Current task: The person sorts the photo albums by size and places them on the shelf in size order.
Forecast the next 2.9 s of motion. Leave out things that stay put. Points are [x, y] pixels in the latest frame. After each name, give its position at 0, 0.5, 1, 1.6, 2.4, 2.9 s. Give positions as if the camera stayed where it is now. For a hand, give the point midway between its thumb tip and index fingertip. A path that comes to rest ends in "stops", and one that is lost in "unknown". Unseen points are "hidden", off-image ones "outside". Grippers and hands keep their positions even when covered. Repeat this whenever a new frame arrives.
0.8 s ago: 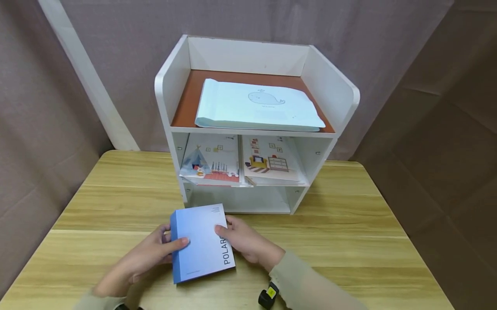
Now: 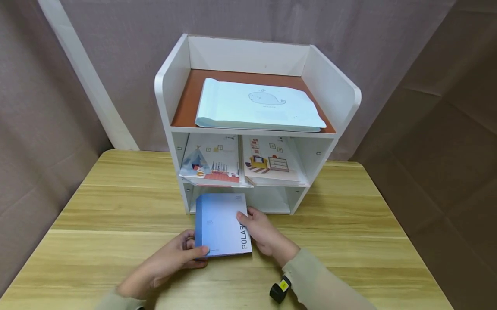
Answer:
blue and white Polaroid photo album: [222, 225] [224, 217] [218, 208] [217, 205] [214, 199] [214, 197]
left hand: [214, 240] [219, 232] [212, 221] [211, 220] [210, 212] [211, 210]
right hand: [246, 209] [246, 211] [239, 224] [238, 223] [236, 216] [235, 215]

